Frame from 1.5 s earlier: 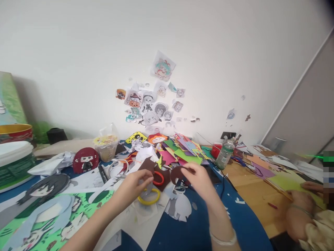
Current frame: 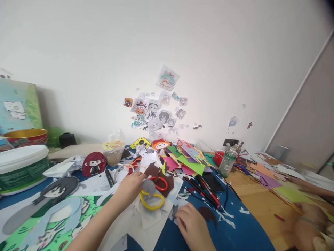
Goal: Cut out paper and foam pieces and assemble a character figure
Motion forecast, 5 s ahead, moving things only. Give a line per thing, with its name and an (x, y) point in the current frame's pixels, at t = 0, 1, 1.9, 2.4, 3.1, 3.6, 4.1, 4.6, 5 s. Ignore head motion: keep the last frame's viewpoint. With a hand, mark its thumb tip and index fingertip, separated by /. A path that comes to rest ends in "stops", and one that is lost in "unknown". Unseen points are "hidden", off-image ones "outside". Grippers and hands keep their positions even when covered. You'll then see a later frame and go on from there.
thin white tape roll: (122, 174) (122, 172) (151, 167) (150, 166) (145, 164) (141, 168) (147, 171) (144, 171) (151, 166)
left hand: (140, 186)/(147, 180) (133, 175)/(130, 180) (150, 174)/(154, 171) (150, 176)/(153, 174) (140, 164)/(140, 152) (145, 175)/(142, 156) (151, 183)/(147, 159) (140, 164)/(144, 159) (145, 169)/(147, 163)
right hand: (182, 215)/(174, 221) (176, 214)/(173, 217) (154, 162)/(150, 166) (152, 166)/(151, 162) (147, 174)/(145, 175) (150, 170)/(144, 169) (145, 174)/(145, 171) (142, 183)/(142, 183) (146, 176)/(143, 180)

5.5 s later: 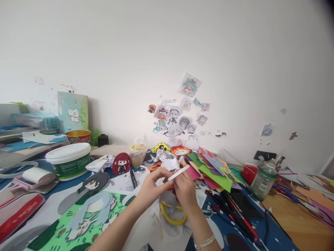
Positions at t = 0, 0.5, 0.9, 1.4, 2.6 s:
thin white tape roll: (178, 174) (165, 174) (165, 174) (164, 178) (163, 185)
left hand: (172, 181)/(172, 179) (161, 163)/(158, 156) (164, 166)/(164, 160) (160, 163)/(156, 178) (163, 168)/(159, 186)
right hand: (174, 177)/(167, 175) (169, 180)/(164, 177) (165, 183)/(163, 180) (167, 187)/(160, 171) (168, 178)/(159, 183)

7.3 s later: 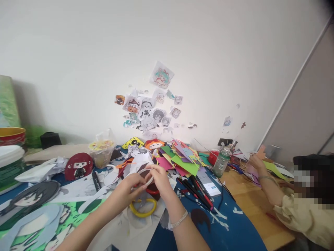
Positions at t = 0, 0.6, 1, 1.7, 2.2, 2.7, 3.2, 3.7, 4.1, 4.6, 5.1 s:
thin white tape roll: (145, 178) (149, 178) (150, 183) (147, 180) (146, 179) (146, 179) (146, 179) (146, 178) (145, 176) (146, 175) (149, 179)
left hand: (147, 185)/(146, 188) (149, 190)/(144, 195) (150, 198)/(142, 199) (149, 191)/(141, 193) (148, 191)/(141, 192) (149, 190)/(141, 191) (149, 191)/(141, 192) (148, 189)/(139, 191) (147, 187)/(139, 190) (144, 185)/(142, 189) (146, 191)/(150, 168)
right hand: (149, 169)/(145, 168) (181, 163)/(177, 161) (224, 183)/(217, 184) (218, 171)/(212, 171) (212, 173)/(206, 172) (210, 172)/(204, 171) (207, 172)/(202, 171) (218, 176)/(212, 176) (218, 174)/(212, 174) (152, 166)/(150, 166) (156, 169)/(151, 168)

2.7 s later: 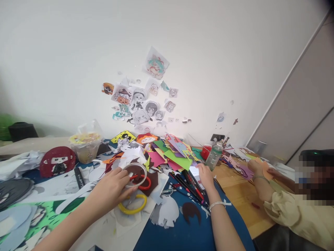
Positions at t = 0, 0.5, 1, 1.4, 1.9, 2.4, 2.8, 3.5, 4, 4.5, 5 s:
left hand: (137, 187)/(129, 188) (137, 187)/(129, 188) (136, 185)/(127, 188) (136, 184)/(127, 187) (132, 182)/(130, 185) (135, 187)/(140, 163) (133, 184)/(136, 160) (123, 171)/(127, 166) (125, 173)/(128, 172) (131, 182)/(133, 178) (120, 163)/(118, 161)
right hand: (201, 166)/(196, 166) (198, 167)/(194, 166) (209, 170)/(203, 170) (210, 169)/(203, 168) (142, 161)/(140, 161) (146, 164)/(140, 163) (151, 161)/(142, 158) (145, 174)/(140, 169) (148, 171)/(144, 167) (151, 167)/(148, 164) (148, 168)/(144, 157)

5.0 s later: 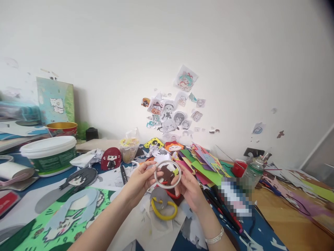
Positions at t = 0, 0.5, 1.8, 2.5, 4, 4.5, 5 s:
thin white tape roll: (168, 174) (172, 174) (165, 176) (167, 177) (146, 160) (133, 187) (130, 188)
left hand: (158, 166)/(156, 164) (162, 168)/(163, 171) (171, 189)/(163, 196) (171, 192)/(163, 195) (147, 168)/(152, 166) (140, 188)/(143, 190) (154, 185)/(150, 188)
right hand: (182, 175)/(177, 163) (185, 172)/(180, 165) (175, 177)/(175, 176) (177, 176)/(175, 180) (220, 203)/(218, 201) (186, 238)/(189, 230) (187, 237)/(190, 228)

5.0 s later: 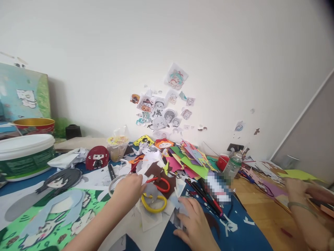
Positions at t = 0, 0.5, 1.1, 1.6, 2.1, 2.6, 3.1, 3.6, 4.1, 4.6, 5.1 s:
small white paper cutout: (182, 208) (182, 208) (181, 216) (182, 214) (172, 192) (169, 183) (169, 184) (169, 183) (169, 184) (173, 184) (168, 184)
left hand: (144, 182)/(140, 185) (149, 183)/(147, 186) (149, 183)/(146, 186) (152, 184)/(149, 186) (168, 189)/(164, 199) (162, 184)/(161, 193) (164, 185)/(164, 193) (167, 185)/(163, 193) (166, 186)/(160, 194) (169, 187)/(161, 194) (172, 185)/(169, 192)
right hand: (175, 226)/(178, 218) (176, 228)/(177, 217) (176, 241)/(176, 237) (177, 227)/(175, 224) (181, 191)/(180, 185) (176, 183)/(176, 173) (177, 180)/(178, 172) (177, 179)/(177, 173) (178, 178)/(189, 163) (188, 176)/(189, 171) (173, 184)/(167, 185)

